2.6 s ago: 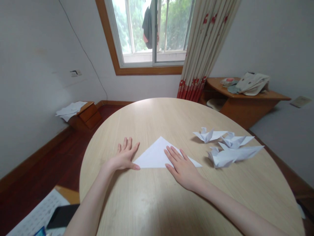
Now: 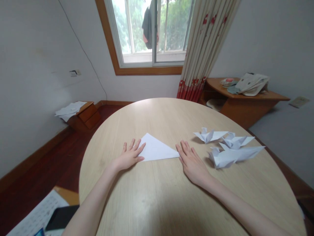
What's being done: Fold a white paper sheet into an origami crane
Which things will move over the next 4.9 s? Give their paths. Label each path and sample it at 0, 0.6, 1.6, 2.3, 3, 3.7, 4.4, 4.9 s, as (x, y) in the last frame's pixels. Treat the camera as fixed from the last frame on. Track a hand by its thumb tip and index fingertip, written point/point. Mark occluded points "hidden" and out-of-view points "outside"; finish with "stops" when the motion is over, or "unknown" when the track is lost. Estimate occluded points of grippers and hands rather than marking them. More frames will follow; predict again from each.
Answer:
white paper sheet: (154, 150) (157, 153) (158, 152) (160, 154) (163, 149) (163, 152) (166, 149) (168, 148)
left hand: (143, 156)/(145, 144) (145, 161)/(148, 146) (146, 159)/(148, 138) (144, 146)/(146, 136) (145, 151)/(151, 151) (141, 151)/(149, 146) (153, 166)/(151, 149) (153, 158)/(152, 150)
right hand: (181, 156)/(176, 143) (175, 155)/(178, 143) (184, 155)/(176, 146) (179, 155)/(174, 147) (177, 167)/(166, 159) (172, 163)/(166, 159) (170, 179)/(163, 158) (171, 175)/(161, 160)

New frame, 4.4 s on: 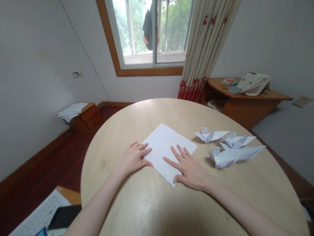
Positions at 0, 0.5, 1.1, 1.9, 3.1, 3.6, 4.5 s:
left hand: (153, 166)/(151, 149) (154, 158)/(152, 150) (158, 164)/(158, 161) (155, 163)/(150, 169) (165, 172)/(160, 177) (165, 177)/(156, 182) (155, 187)/(152, 179)
right hand: (170, 179)/(163, 158) (172, 175)/(162, 160) (180, 154)/(185, 166) (182, 150)/(193, 160) (175, 162)/(171, 165) (171, 163)/(170, 165) (170, 162)/(171, 165)

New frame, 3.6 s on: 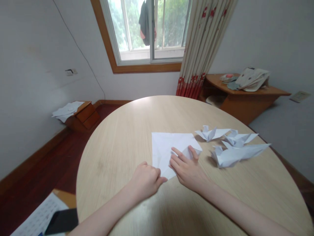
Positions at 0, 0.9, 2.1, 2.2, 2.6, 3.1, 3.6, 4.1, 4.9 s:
white paper sheet: (171, 149) (170, 151) (164, 149) (163, 148) (162, 148) (159, 150) stops
left hand: (166, 179)/(157, 184) (156, 189)/(152, 181) (165, 182)/(168, 172) (165, 180)/(167, 171) (166, 183)/(166, 167) (172, 188)/(168, 162) (165, 173)/(168, 160) stops
right hand: (172, 163)/(170, 165) (171, 163)/(172, 166) (179, 163)/(170, 158) (180, 163)/(171, 160) (176, 159)/(179, 164) (177, 157)/(180, 162) (177, 156)/(181, 161) (174, 164)/(177, 168) (170, 185)/(176, 188)

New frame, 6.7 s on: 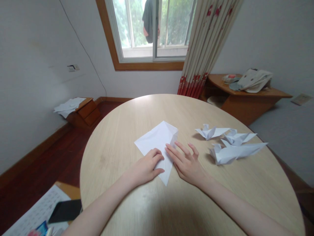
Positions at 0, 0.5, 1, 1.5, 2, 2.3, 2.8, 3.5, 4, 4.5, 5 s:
white paper sheet: (159, 145) (162, 144) (162, 141) (162, 142) (163, 143) (162, 144) (160, 145) (156, 157) (151, 174) (151, 180) (151, 181)
left hand: (164, 170)/(166, 161) (164, 166)/(164, 157) (164, 167)/(164, 156) (162, 179)/(166, 163) (163, 166)/(163, 161) (164, 165)/(165, 166) (157, 151)/(152, 163) (159, 153)/(149, 164) (166, 177)/(155, 187) (173, 180)/(169, 186) (169, 171)/(172, 175)
right hand: (175, 160)/(164, 150) (181, 156)/(171, 146) (171, 167)/(164, 160) (173, 161)/(166, 157) (175, 160)/(170, 161) (175, 160)/(173, 164) (172, 157)/(177, 163) (177, 152)/(178, 159) (175, 155)/(176, 161) (174, 157)/(176, 163) (173, 158)/(176, 164)

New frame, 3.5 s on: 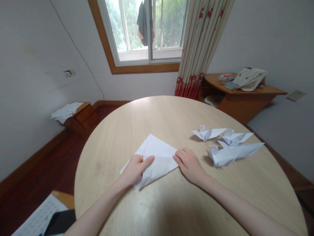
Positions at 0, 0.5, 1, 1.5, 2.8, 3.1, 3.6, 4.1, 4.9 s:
white paper sheet: (153, 161) (148, 180) (147, 186) (148, 188) (154, 200) (154, 201) (154, 200) (154, 200) (160, 206)
left hand: (155, 157)/(145, 169) (162, 184)/(151, 194) (170, 185)/(166, 192) (166, 176)/(169, 180) (160, 187)/(173, 187) (158, 184)/(173, 184) (168, 175)/(170, 180) (171, 183)/(171, 179) (173, 191)/(176, 183)
right hand: (174, 155)/(176, 162) (173, 158)/(174, 165) (171, 160)/(173, 167) (170, 162)/(173, 168) (169, 166)/(170, 166) (169, 166)/(169, 166) (171, 164)/(168, 165) (171, 163)/(168, 165) (172, 158)/(169, 150)

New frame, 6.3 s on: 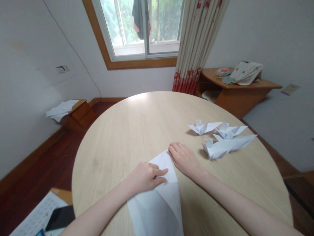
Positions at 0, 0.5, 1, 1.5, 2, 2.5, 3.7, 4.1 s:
white paper sheet: (155, 197) (156, 197) (155, 197) (155, 198) (155, 198) (155, 198) (146, 194) (143, 194)
left hand: (166, 181)/(168, 172) (166, 181)/(168, 173) (167, 180)/(168, 172) (166, 181)/(168, 173) (167, 181)/(169, 173) (166, 181)/(168, 173) (159, 174)/(161, 162) (158, 174)/(154, 171)
right hand: (169, 151)/(169, 153) (171, 148)/(170, 152) (171, 154)/(171, 156) (174, 164)/(176, 166) (175, 172)/(181, 177) (179, 177)/(185, 182) (168, 177)/(175, 174) (166, 180)/(163, 164)

